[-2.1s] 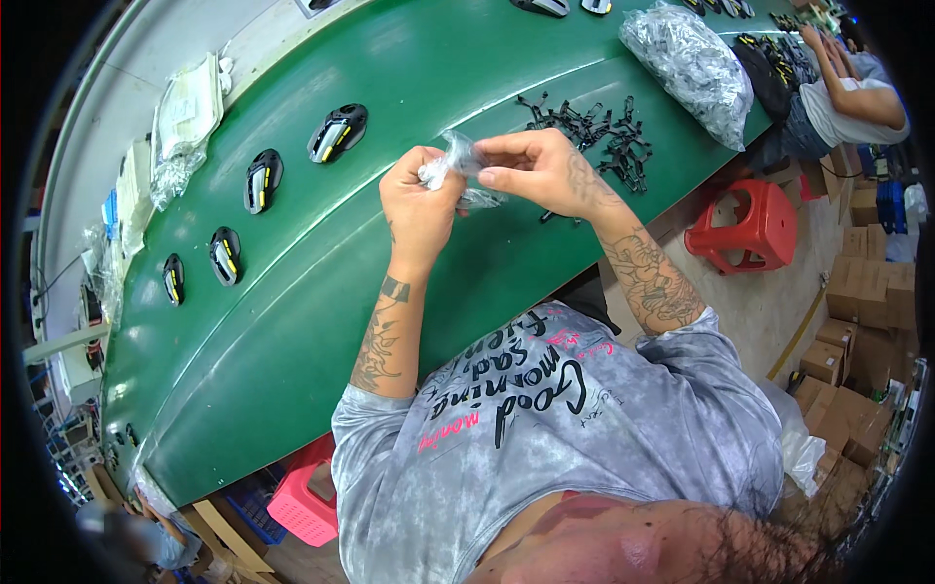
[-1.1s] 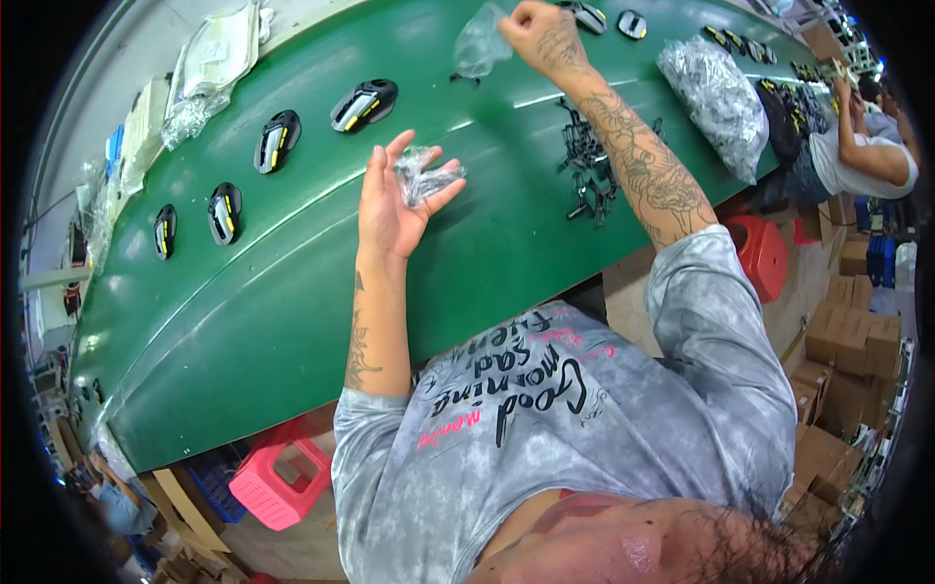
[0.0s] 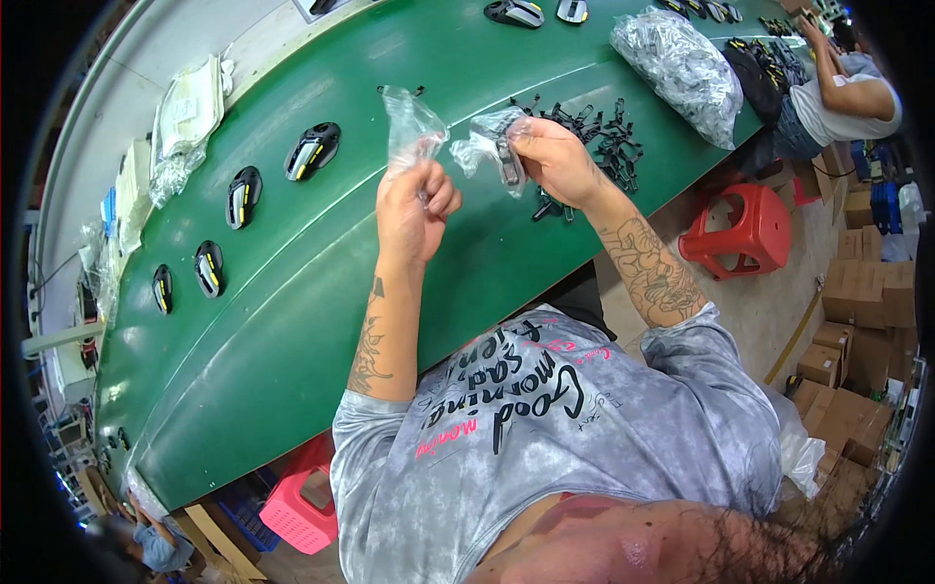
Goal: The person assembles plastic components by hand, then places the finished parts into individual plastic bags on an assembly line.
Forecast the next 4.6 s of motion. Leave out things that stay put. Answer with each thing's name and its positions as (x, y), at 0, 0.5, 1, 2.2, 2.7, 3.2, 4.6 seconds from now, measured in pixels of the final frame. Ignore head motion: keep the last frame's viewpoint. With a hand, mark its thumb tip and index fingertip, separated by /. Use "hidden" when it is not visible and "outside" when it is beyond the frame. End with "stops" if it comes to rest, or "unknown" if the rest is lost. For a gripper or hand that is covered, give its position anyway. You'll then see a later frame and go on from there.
crumpled clear plastic bags: (412, 131) (420, 142) (329, 166) (416, 208) (422, 227) (498, 179) (400, 214)
small clear plastic bag: (494, 146) (475, 154) (445, 87) hidden hidden hidden hidden
small clear plastic bag: hidden hidden hidden hidden (708, 30) (543, 156) (380, 129)
left hand: (421, 153)/(439, 140) (450, 155)/(450, 147) (368, 171)/(350, 177) (407, 200)/(414, 198) (409, 201)/(416, 217) (509, 139)/(515, 152) (387, 209)/(376, 159)
right hand: (509, 140)/(493, 145) (485, 124)/(476, 146) (469, 32)/(473, 35) (687, 42)/(689, 36) (713, 17)/(711, 25) (534, 79)/(525, 87) (419, 152)/(415, 147)

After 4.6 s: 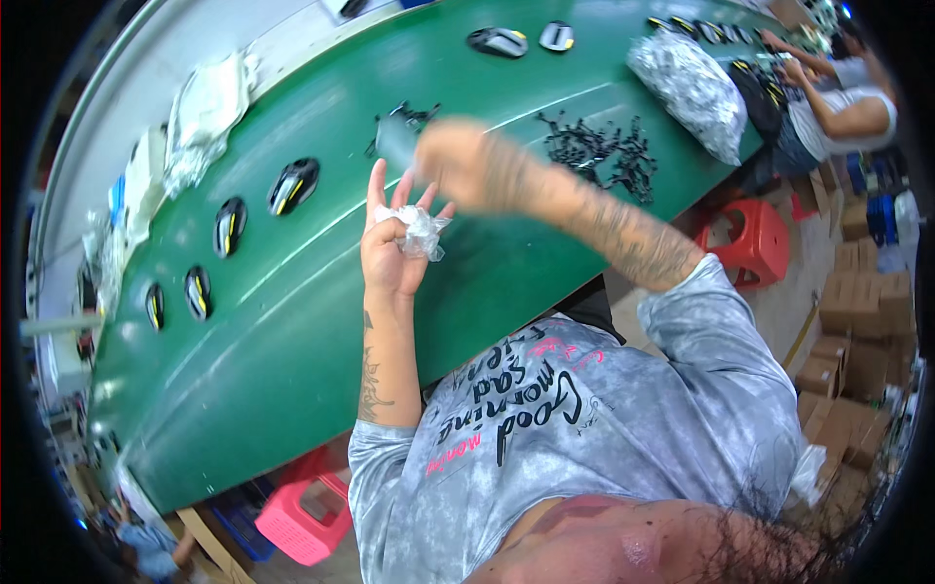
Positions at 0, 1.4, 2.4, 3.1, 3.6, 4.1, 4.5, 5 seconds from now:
crumpled clear plastic bags: (413, 231) (506, 220) (438, 226) (484, 197) (462, 225) (497, 222) (490, 184) (472, 199)
small clear plastic bag: hidden (544, 123) (455, 67) hidden hidden hidden hidden hidden
small clear plastic bag: hidden hidden hidden hidden hidden (633, 51) (506, 127) (498, 156)
left hand: (400, 226)/(389, 174) (518, 156)/(517, 180) (407, 177)/(426, 177) (485, 185)/(474, 152) (467, 220)/(459, 217) (509, 201)/(515, 191) (495, 148)/(500, 135) (486, 175)/(476, 167)
right hand: (435, 168)/(431, 163) (594, 64)/(583, 59) (454, 28)/(457, 29) (624, 33)/(617, 27) (680, 68)/(683, 66) (656, 40)/(654, 28) (535, 110)/(523, 90) (499, 121)/(499, 119)

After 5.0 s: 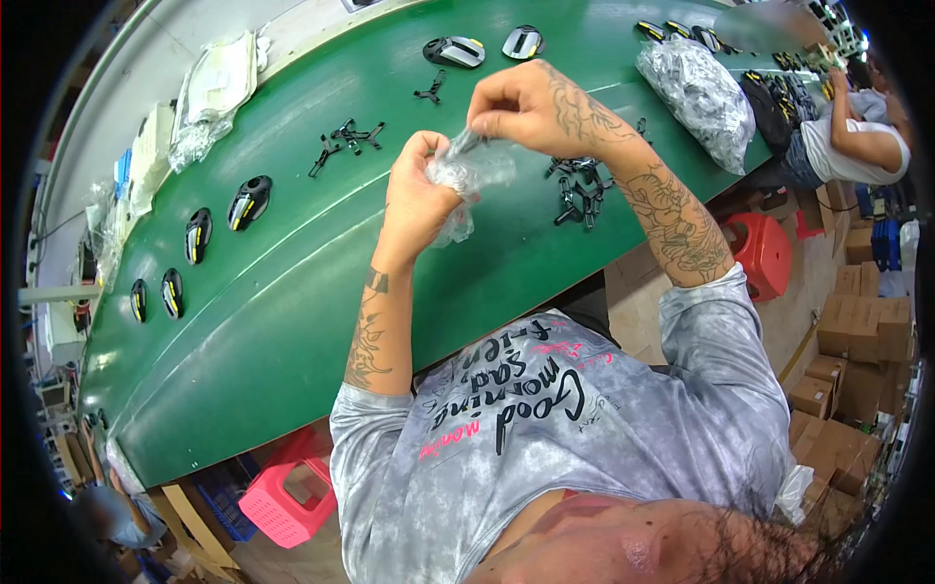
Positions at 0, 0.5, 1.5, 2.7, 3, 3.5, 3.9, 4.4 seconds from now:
crumpled clear plastic bags: (450, 201) (398, 229) (416, 233) (471, 229) (491, 239) (523, 200) (486, 210) (412, 206)
small clear plastic bag: (479, 158) (425, 75) (435, 30) hidden hidden hidden hidden hidden
small clear plastic bag: hidden hidden hidden hidden hidden (552, 124) (485, 139) (420, 67)
left hand: (467, 178)/(457, 168) (396, 214)/(390, 194) (422, 231)/(422, 200) (469, 193)/(458, 198) (496, 196)/(481, 216) (544, 139)/(551, 147) (483, 159)/(491, 173) (385, 165)/(396, 173)
right hand: (480, 121)/(482, 119) (431, 31)/(436, 33) (452, 5)/(459, 10) (705, 73)/(705, 71) (723, 67)/(723, 67) (571, 101)/(567, 112) (498, 143)/(489, 143) (458, 44)/(472, 47)

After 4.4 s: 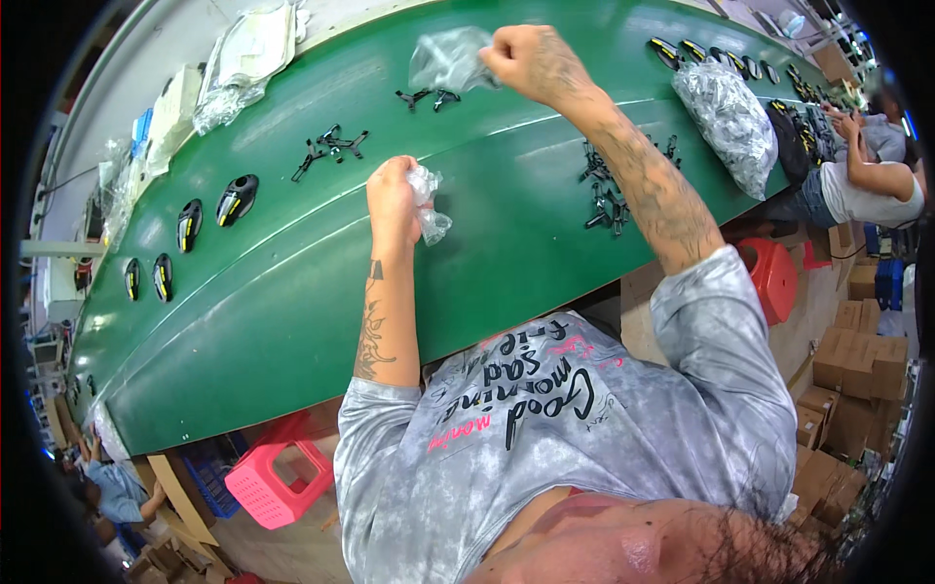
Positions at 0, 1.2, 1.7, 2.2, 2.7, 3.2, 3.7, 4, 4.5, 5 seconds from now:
crumpled clear plastic bags: (428, 201) (477, 206) (514, 210) (552, 204) (469, 206) (441, 212) (402, 229) (399, 231) (480, 158) (481, 212)
small clear plastic bag: hidden hidden hidden (573, 139) (503, 189) (447, 165) (457, 87) (428, 71) (436, 95) hidden
black plastic clip: hidden hidden hidden (519, 141) (446, 147) (425, 153) (463, 61) (442, 84) (410, 124) (382, 163)
left hand: (404, 157)/(415, 167) (472, 184)/(470, 162) (534, 182)/(532, 166) (572, 145)/(568, 136) (472, 164)/(461, 130) (446, 170)/(445, 173) (400, 183)/(401, 180) (387, 179)/(386, 174) (454, 101)/(467, 104) (495, 187)/(481, 176)
right hand: (492, 40)/(505, 45) (742, 89)/(744, 87) (758, 84)/(756, 88) (619, 98)/(606, 107) (496, 153)/(487, 139) (487, 102)/(494, 99) (465, 60)/(479, 66) (439, 43)/(452, 48) (480, 106)/(486, 104) (740, 89)/(737, 84)

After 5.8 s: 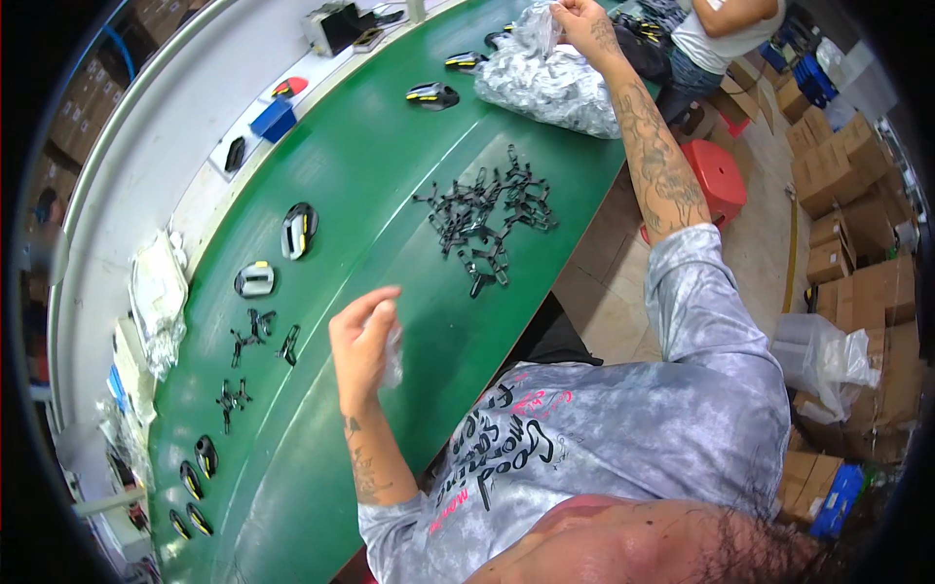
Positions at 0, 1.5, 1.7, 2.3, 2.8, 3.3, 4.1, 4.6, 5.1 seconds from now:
crumpled clear plastic bags: (390, 355) (254, 309) (258, 308) (241, 385) hidden hidden (324, 357) (300, 342) (329, 475)
small clear plastic bag: hidden (276, 239) (289, 269) (290, 324) (248, 293) (259, 298) hidden hidden hidden
small clear plastic bag: (536, 29) (301, 200) (359, 237) (410, 238) (391, 249) (360, 258) (293, 289) (257, 280) (245, 289)
left hand: (384, 301)/(388, 286) (259, 262)/(248, 286) (264, 266)/(256, 275) (257, 354)/(242, 349) (220, 282)/(216, 283) (215, 272)/(213, 292) (292, 321)/(293, 313) (256, 310)/(259, 298) (281, 472)/(276, 453)
right hand: (549, 8)/(552, 15) (313, 179)/(323, 176) (339, 203)/(346, 201) (403, 207)/(408, 208) (388, 212)/(394, 213) (357, 224)/(364, 224) (324, 195)/(321, 186) (271, 266)/(262, 260) (235, 259)/(244, 246)

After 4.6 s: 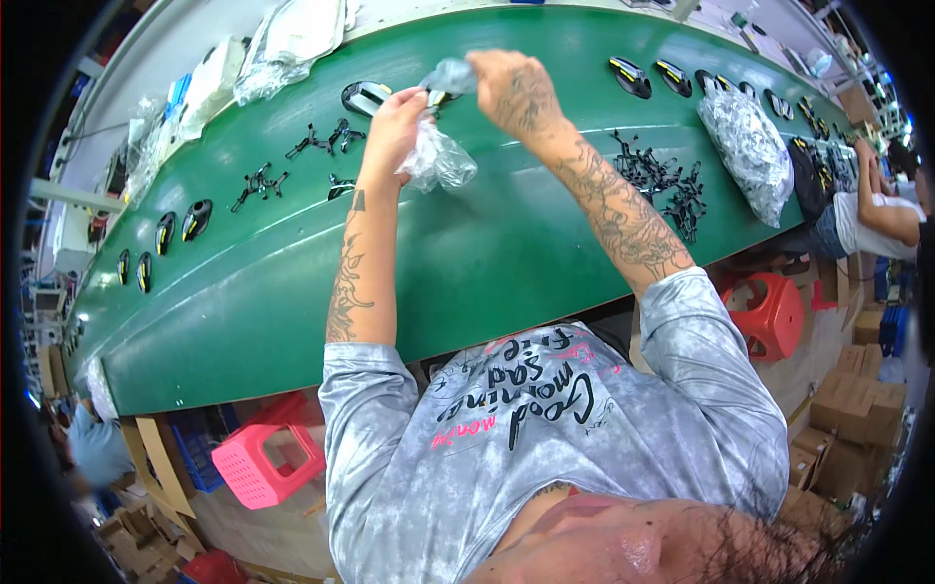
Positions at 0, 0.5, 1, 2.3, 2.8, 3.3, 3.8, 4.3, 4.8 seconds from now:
crumpled clear plastic bags: (434, 158) (360, 294) (373, 321) hidden hidden hidden hidden hidden hidden
small clear plastic bag: (450, 77) (426, 76) (425, 84) hidden hidden hidden hidden hidden hidden
bunch of black plastic clips: (262, 184) (262, 184) (262, 184) (262, 184) (262, 184) (320, 136) (406, 154) (604, 156) (620, 183)
black plastic clip: hidden hidden (434, 134) (434, 134) (434, 134) (417, 148) hidden hidden hidden
black and silver mouse shell: (365, 98) (365, 98) (365, 98) (365, 98) (365, 98) (365, 98) (365, 98) (365, 98) (347, 106)
left hand: (425, 99)/(428, 94) (316, 256)/(320, 236) (320, 301)/(326, 271) (350, 558)/(366, 569) (215, 375)/(188, 373) (319, 134)/(305, 116) (403, 134)/(403, 129) (616, 169)/(605, 134) (355, 71)/(301, 87)
right hand: (478, 76)/(472, 66) (447, 45)/(461, 44) (431, 44)/(445, 48) (480, 238)/(474, 238) (451, 186)/(447, 150) (399, 173)/(415, 105) (400, 176)/(393, 120) (607, 166)/(603, 129) (590, 129)/(591, 102)

